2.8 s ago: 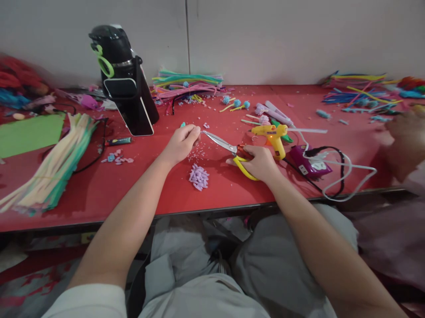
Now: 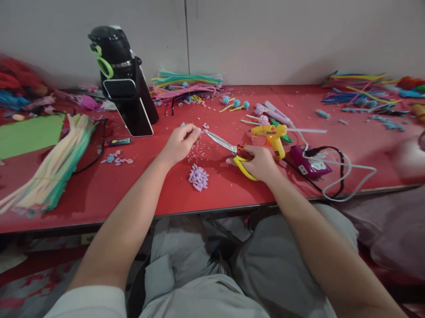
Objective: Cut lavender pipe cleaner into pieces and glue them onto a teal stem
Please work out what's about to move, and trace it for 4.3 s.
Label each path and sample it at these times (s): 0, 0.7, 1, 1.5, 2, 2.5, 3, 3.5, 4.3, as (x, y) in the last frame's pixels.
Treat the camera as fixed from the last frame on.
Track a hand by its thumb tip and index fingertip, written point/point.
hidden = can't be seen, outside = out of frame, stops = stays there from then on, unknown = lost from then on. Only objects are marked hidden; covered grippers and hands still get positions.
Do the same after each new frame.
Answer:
yellow-handled scissors: (235, 151) (235, 150) (235, 151) (237, 148) (239, 146) (242, 142) (240, 144) (237, 148) (235, 146)
short lavender pipe cleaner piece: (202, 133) (201, 132) (202, 133) (200, 159) hidden hidden hidden hidden hidden
short lavender pipe cleaner piece: hidden hidden hidden hidden hidden (204, 125) (199, 123) (193, 118) (205, 122)
left hand: (202, 129)/(198, 140) (202, 129)/(198, 140) (202, 129)/(198, 140) (203, 158)/(191, 164) (193, 128)/(191, 129) (202, 126)/(203, 125) (197, 122)/(195, 123) (191, 122)/(192, 118) (206, 123)/(205, 128)
right hand: (226, 160)/(250, 161) (227, 160)/(250, 161) (226, 160)/(250, 161) (228, 157)/(251, 159) (233, 152)/(252, 157) (234, 149)/(251, 155) (233, 150)/(251, 156) (229, 155)/(246, 159) (224, 153)/(247, 159)

